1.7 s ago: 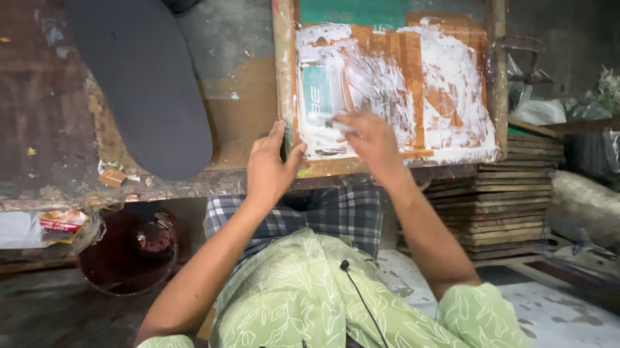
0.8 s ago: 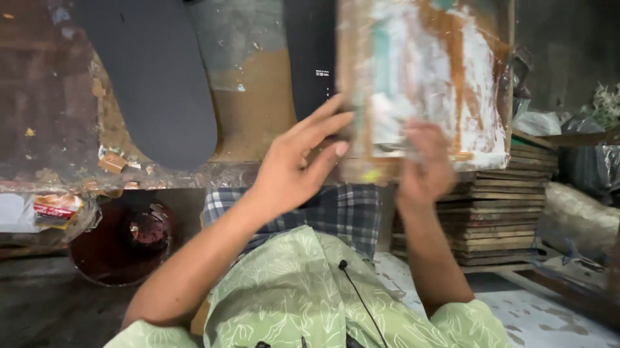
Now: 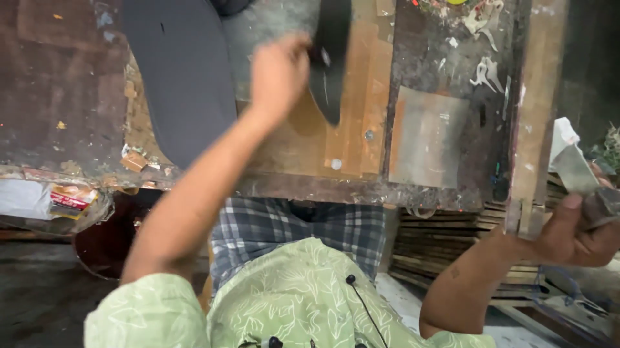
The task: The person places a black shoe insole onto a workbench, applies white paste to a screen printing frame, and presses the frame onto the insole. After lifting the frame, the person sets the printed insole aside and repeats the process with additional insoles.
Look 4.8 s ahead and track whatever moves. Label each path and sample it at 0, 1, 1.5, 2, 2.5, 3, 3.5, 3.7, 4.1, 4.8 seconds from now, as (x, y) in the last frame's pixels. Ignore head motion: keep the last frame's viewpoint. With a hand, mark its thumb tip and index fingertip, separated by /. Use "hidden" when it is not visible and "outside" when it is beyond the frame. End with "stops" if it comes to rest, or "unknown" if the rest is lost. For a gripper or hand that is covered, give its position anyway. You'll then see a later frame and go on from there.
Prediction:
wooden screen printing frame: (538, 102) (553, 142) (516, 159) (527, 141) (462, 110) (418, 92) (416, 90) (422, 91) (507, 115) (527, 121)
small squeegee: (579, 176) (593, 189) (570, 186) (586, 163) (438, 155) (356, 126) (337, 157) (360, 153) (563, 160) (559, 155)
black insole: (182, 72) (333, 103) (348, 86) (358, 69) (350, 64) (350, 64) (350, 64) (350, 64) (332, 73) hidden
black insole: hidden (184, 72) (184, 72) (184, 72) (184, 72) (184, 72) (184, 72) (184, 72) (184, 72) (179, 83)
left hand: (301, 50)/(307, 42) (358, 188)/(352, 146) (376, 189)/(370, 141) (366, 139)/(377, 120) (364, 144)/(368, 124) (315, 147)/(298, 119) (311, 149)/(299, 120) (327, 145)/(323, 115) (312, 80)/(303, 79) (243, 158)/(208, 115)
right hand: (579, 193)/(588, 177) (596, 207)/(593, 196) (575, 207)/(587, 193) (589, 174)/(608, 163) (440, 169)/(442, 144) (361, 135)/(355, 119) (348, 172)/(335, 151) (371, 166)/(362, 144) (559, 183)/(579, 171) (565, 194)/(553, 197)

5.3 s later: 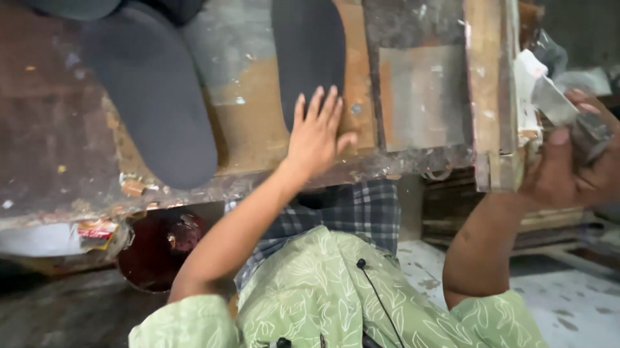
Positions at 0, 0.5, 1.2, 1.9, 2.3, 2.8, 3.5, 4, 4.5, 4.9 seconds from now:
wooden screen printing frame: (496, 82) (506, 86) (398, 64) (394, 58) (461, 63) (547, 50) (568, 47) (539, 88) (553, 100) (560, 99)
small squeegee: (564, 108) (572, 110) (350, 133) (328, 143) (507, 113) (606, 124) (603, 111) (601, 103) (606, 110) outside
black insole: (310, 60) (323, 57) hidden hidden (303, 58) (319, 37) (197, 8) outside stops
black insole: (155, 99) (155, 99) (155, 99) (155, 99) (155, 99) (155, 99) (163, 78) (308, 51) (324, 77) (327, 33)
left hand: (356, 139)/(340, 100) (374, 165)/(360, 119) (304, 138)/(278, 114) (304, 140)/(285, 114) (297, 76)/(289, 55) (285, 51)/(285, 40) (236, 150)/(184, 104) (360, 130)/(345, 88) (375, 171)/(364, 125) (385, 111)/(371, 65)
right hand: (569, 125)/(583, 108) (578, 120)/(599, 103) (355, 140)/(346, 124) (345, 155)/(330, 137) (500, 133)/(520, 121) (603, 141)/outside (565, 139)/(591, 137) (601, 122)/(608, 104) (607, 129)/(618, 113) outside

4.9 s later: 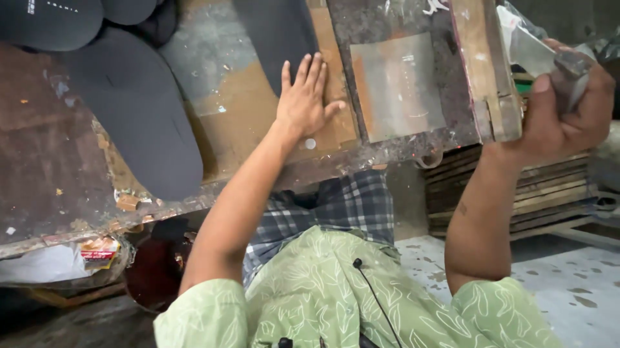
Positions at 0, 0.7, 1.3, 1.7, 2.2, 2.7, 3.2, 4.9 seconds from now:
wooden screen printing frame: (484, 58) (475, 78) (468, 94) (325, 69) (298, 76) (297, 88) (315, 71) hidden
small squeegee: (542, 58) (528, 62) (517, 64) (353, 102) (294, 48) (335, 139) (275, 161) hidden
black insole: (279, 39) (277, 68) (276, 77) (218, 50) (218, 50) hidden hidden (263, 62)
left hand: (343, 103)/(322, 61) (318, 132)/(321, 109) (311, 141)/(316, 114) (229, 139)/(231, 102) (252, 152)/(227, 118) (250, 145)/(224, 115) (233, 142)/(217, 124) (235, 74)/(229, 67)

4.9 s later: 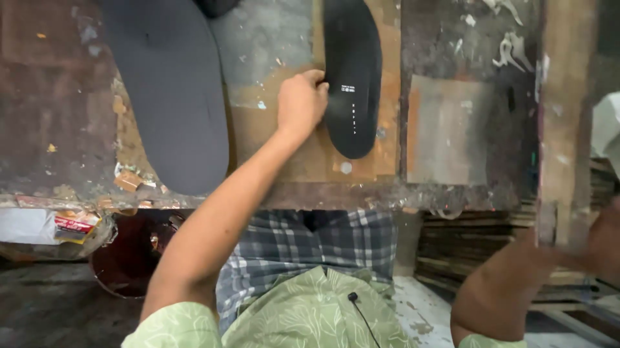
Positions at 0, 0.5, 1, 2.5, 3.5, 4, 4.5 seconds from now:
wooden screen printing frame: hidden hidden hidden (434, 83) (518, 106) (534, 110) (550, 108)
small squeegee: hidden hidden hidden (365, 89) (583, 145) (596, 166) (617, 154)
black insole: (353, 72) (266, 39) outside hidden hidden hidden hidden
black insole: (172, 92) (172, 92) (318, 89) hidden (340, 70) (282, 33) outside
black insole: hidden hidden (200, 76) (200, 76) (200, 76) (200, 76) (275, 88)
left hand: (324, 76)/(318, 67) (256, 47)/(213, 8) (355, 166)/(344, 129) (322, 159)/(308, 125) (319, 74)/(309, 72) unknown

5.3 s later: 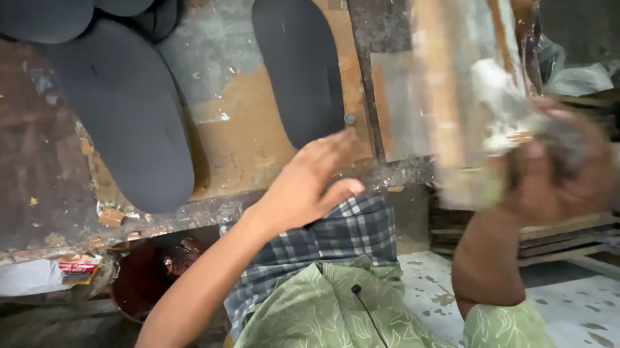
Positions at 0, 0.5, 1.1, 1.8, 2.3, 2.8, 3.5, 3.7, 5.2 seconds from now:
wooden screen printing frame: (465, 92) (381, 74) (379, 71) hidden hidden hidden (503, 99) (506, 97) (386, 68)
small squeegee: (538, 126) (333, 149) (322, 166) hidden hidden hidden (576, 107) (575, 104) (318, 70)
black insole: (300, 70) hidden hidden (296, 66) (197, 49) (54, 25) (54, 25) (54, 25) hidden
black insole: (128, 116) (128, 116) (128, 116) (128, 116) (128, 116) (249, 112) (314, 92) (308, 57) hidden
left hand: (357, 194)/(349, 139) (287, 162)/(261, 137) (287, 167)/(264, 137) (276, 75)/(268, 69) (120, 57)/(78, 48) (312, 178)/(296, 143) (366, 192)/(354, 140) (367, 139)/(351, 91) (287, 166)/(274, 137)
right hand: (535, 140)/(549, 118) (346, 153)/(333, 137) (333, 175)/(312, 158) unknown

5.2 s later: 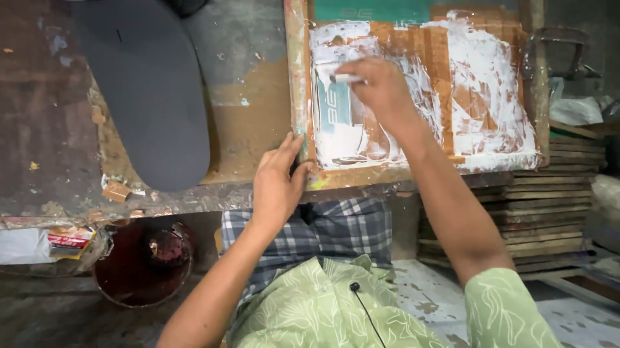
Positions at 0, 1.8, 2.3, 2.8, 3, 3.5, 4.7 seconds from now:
wooden screen printing frame: (417, 82) hidden hidden (544, 128) (487, 112) (414, 81) (516, 89)
small squeegee: (347, 77) hidden hidden (605, 135) (536, 139) (360, 154) (591, 130)
black insole: (147, 89) (161, 89) (318, 60) (338, 82) (344, 73) hidden (328, 71)
left hand: (308, 167)/(299, 137) (244, 165)/(196, 125) (376, 144)/(361, 100) (380, 203)/(373, 154) (388, 195)/(378, 141) (313, 153)/(289, 124) (309, 80)/(298, 76)

